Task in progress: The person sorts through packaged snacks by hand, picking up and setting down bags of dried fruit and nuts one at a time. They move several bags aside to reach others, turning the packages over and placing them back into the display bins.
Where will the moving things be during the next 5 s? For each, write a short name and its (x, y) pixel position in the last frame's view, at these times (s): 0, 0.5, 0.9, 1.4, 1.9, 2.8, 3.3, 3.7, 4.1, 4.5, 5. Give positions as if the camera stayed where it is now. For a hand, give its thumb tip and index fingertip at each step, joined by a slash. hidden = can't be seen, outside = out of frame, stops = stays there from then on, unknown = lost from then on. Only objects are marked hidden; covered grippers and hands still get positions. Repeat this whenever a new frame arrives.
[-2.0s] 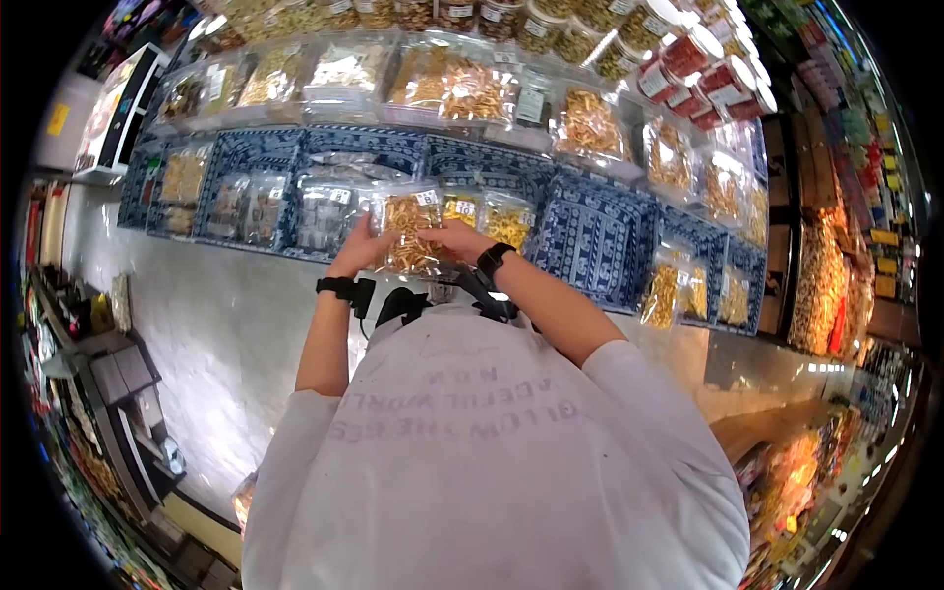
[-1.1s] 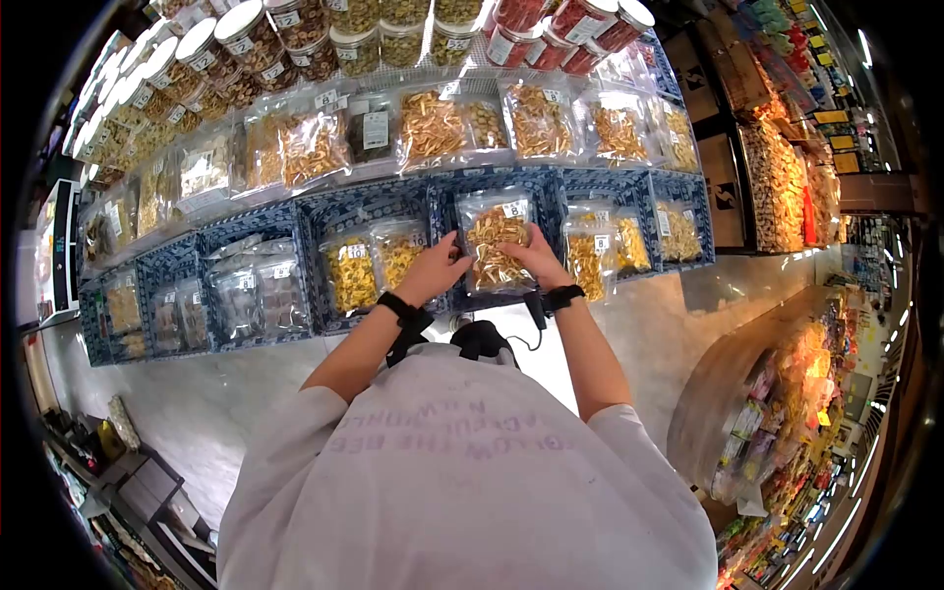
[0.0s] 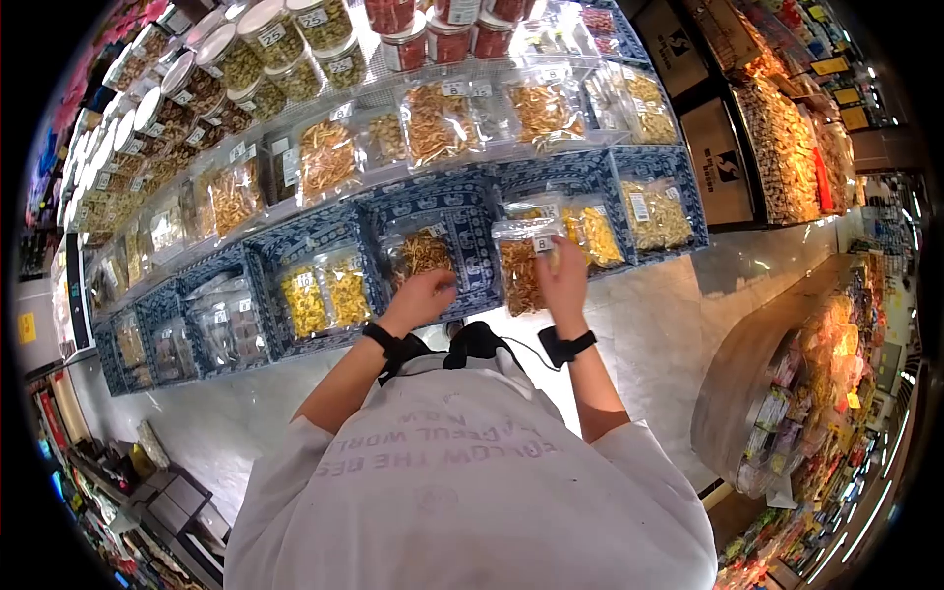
clear bag of orange-brown dried strips: (422, 254) (422, 254) (422, 254) (427, 256) (401, 268) (410, 272) (404, 275) (373, 296) stops
clear bag of orange-brown dried strips: (525, 267) (522, 268) (509, 260) (525, 271) (446, 266) (464, 258) (456, 257) (448, 263) stops
clear bag of orange-brown dried strips: (236, 195) (236, 195) (236, 195) (236, 195) (236, 195) (236, 195) (236, 195) (236, 195) (236, 188) (226, 221) (438, 261)
left hand: (454, 288)/(451, 273) (515, 276)/(504, 263) (488, 263)/(489, 250) (440, 285)/(437, 254) (414, 300)/(412, 282) (422, 307)/(413, 305) (416, 302)/(411, 299) (255, 251)/(255, 241) (219, 220)/(212, 209) (212, 248)/(203, 226) (365, 309)/(368, 282)
right hand: (541, 253)/(556, 232) (534, 271)/(554, 245) (518, 257)/(532, 241) (533, 269)/(544, 250) (459, 251)/(471, 233) (449, 294)/(442, 259) (450, 293)/(451, 270) (334, 257)/(334, 235) (232, 189)/(262, 152) (210, 246)/(224, 210) (438, 269)/(455, 254)

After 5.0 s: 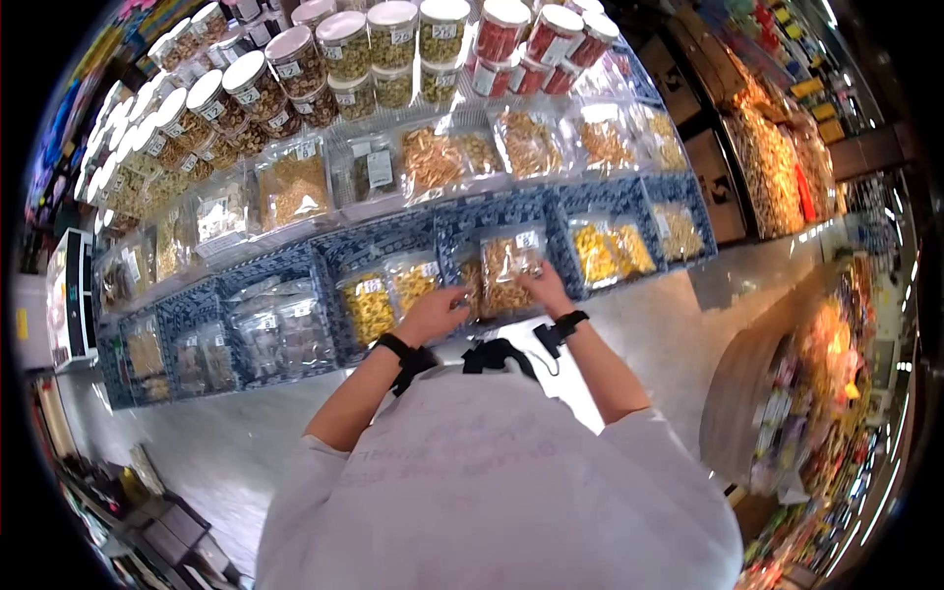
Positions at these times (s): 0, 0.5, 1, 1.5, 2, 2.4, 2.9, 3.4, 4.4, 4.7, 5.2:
clear bag of orange-brown dried strips: (510, 268) (481, 278) (481, 281) (480, 278) (480, 278) (480, 278) (480, 278) (480, 278) (480, 278) (480, 278) hidden
clear bag of orange-brown dried strips: (431, 158) (431, 158) (431, 158) (428, 157) (420, 168) (526, 251) (534, 269) stops
clear bag of orange-brown dried strips: (528, 143) (528, 143) (528, 143) (528, 143) (528, 143) (528, 143) (528, 143) (528, 143) (535, 141) (529, 254) (490, 277)
left hand: (468, 302)/(464, 279) (504, 316)/(488, 298) (515, 334)/(492, 326) (460, 249)/(464, 245) (395, 216)/(399, 206) (518, 261)/(510, 258) (522, 276)/(514, 277) (522, 311)/(509, 304) (523, 176)/(506, 165) (530, 269)/(516, 253) (498, 301)/(463, 279)
right hand: (518, 273)/(528, 261) (495, 293)/(506, 283) (497, 289)/(510, 271) (431, 156)/(461, 127) (424, 173)/(445, 128) (538, 265)/(556, 227) (550, 273)/(551, 261) (526, 283)/(515, 244) (550, 150)/(566, 123) (555, 269)/(541, 248) (502, 289)/(505, 265)

